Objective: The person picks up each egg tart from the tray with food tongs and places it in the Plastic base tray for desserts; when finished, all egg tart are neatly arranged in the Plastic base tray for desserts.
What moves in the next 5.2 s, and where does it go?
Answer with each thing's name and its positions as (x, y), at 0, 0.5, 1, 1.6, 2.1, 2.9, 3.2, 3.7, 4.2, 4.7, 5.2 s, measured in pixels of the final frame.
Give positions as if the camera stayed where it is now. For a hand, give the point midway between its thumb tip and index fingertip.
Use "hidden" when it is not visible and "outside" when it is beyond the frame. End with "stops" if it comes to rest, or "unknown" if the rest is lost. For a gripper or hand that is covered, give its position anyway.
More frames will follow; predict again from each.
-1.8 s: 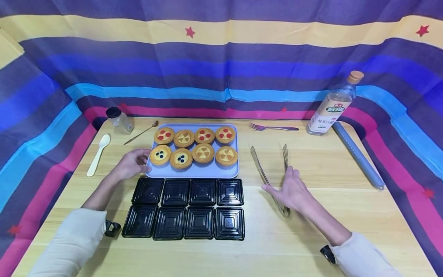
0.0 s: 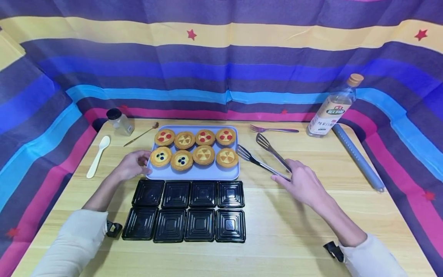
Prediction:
metal food tongs: (272, 164) (263, 163) (256, 159) (255, 160) (257, 163) (262, 182) (265, 190) (265, 193) (264, 193) (259, 182) (245, 167)
egg tart with yellow wedges: (227, 158) (227, 158) (227, 158) (227, 157) (227, 161) (228, 183) (230, 189) stops
right hand: (280, 169) (272, 167) (263, 163) (263, 162) (265, 166) (272, 187) (274, 193) (274, 196) (273, 196) (268, 185) (253, 169)

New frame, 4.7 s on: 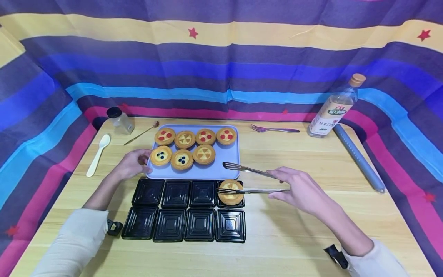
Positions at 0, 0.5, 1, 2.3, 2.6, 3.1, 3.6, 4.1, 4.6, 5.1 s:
metal food tongs: (260, 182) (245, 167) (247, 145) (249, 142) (250, 143) (249, 156) (244, 175) (235, 189) stops
egg tart with red berries: (226, 136) (226, 136) (226, 136) (226, 138) (226, 140) (220, 151) (209, 172) (202, 188) (203, 191) (202, 192)
right hand: (268, 186) (254, 169) (255, 149) (258, 145) (259, 147) (259, 159) (252, 178) (245, 191) (243, 195) (244, 196)

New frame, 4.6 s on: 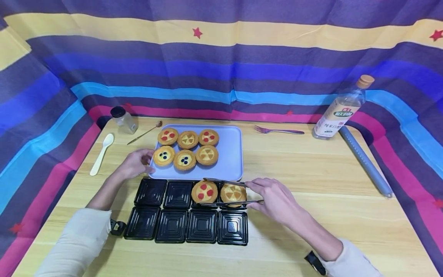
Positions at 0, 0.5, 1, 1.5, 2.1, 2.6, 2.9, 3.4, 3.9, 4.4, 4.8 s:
metal food tongs: (237, 193) (238, 194) (236, 185) (236, 169) (233, 159) (233, 160) (233, 160) (234, 162) (229, 169) (213, 183) (207, 188)
egg tart with yellow wedges: (207, 155) (207, 155) (207, 155) (207, 155) (207, 155) (206, 156) (206, 156) (206, 157) (197, 166) (180, 182) (175, 189)
right hand: (246, 197) (246, 198) (246, 189) (244, 172) (241, 163) (240, 164) (240, 164) (242, 166) (237, 172) (224, 185) (216, 191)

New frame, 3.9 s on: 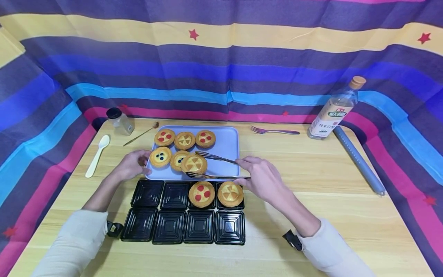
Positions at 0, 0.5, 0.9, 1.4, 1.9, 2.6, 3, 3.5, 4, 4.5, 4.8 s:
metal food tongs: (226, 168) (210, 182) (205, 188) (203, 191) (204, 192) (207, 174) (209, 165) (209, 163) (209, 162) (207, 163) (202, 169)
egg tart with yellow wedges: (194, 166) (177, 183) (172, 190) (172, 193) stops
egg tart with blueberries: (181, 161) (181, 161) (181, 161) (181, 161) (181, 161) (181, 161) (181, 161) (181, 161) (182, 161) (179, 162) (171, 168)
right hand: (234, 172) (221, 185) (213, 191) (210, 193) (210, 194) (216, 177) (217, 168) (216, 167) (215, 166) (214, 167) (209, 173)

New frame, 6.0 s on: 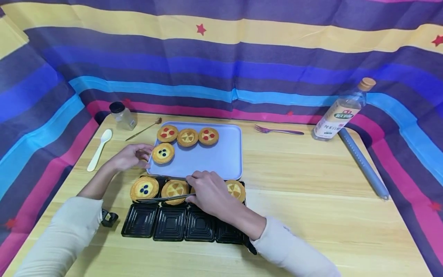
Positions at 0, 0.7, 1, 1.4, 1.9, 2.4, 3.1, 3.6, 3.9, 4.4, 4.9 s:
metal food tongs: (176, 189) (176, 188) (179, 188) (191, 181) (219, 152) (230, 142) (231, 141) (234, 143) (238, 146) (253, 160) (269, 185)
egg tart with red berries: (208, 136) (208, 136) (208, 136) (208, 136) (208, 136) (208, 136) (209, 137) (211, 138) (213, 141) (219, 154) (228, 182)
right hand: (183, 192) (183, 193) (185, 191) (198, 184) (226, 157) (237, 146) (239, 145) (243, 147) (247, 150) (262, 164) (280, 189)

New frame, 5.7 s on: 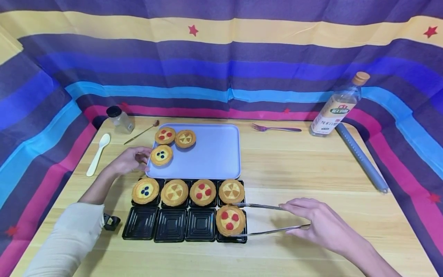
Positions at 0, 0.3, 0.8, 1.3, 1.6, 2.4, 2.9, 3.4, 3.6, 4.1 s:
metal food tongs: (272, 219) (272, 222) (272, 224) (272, 213) (264, 195) (223, 149) (209, 140) stops
right hand: (285, 224) (285, 227) (285, 228) (283, 217) (271, 198) (231, 151) (218, 142) stops

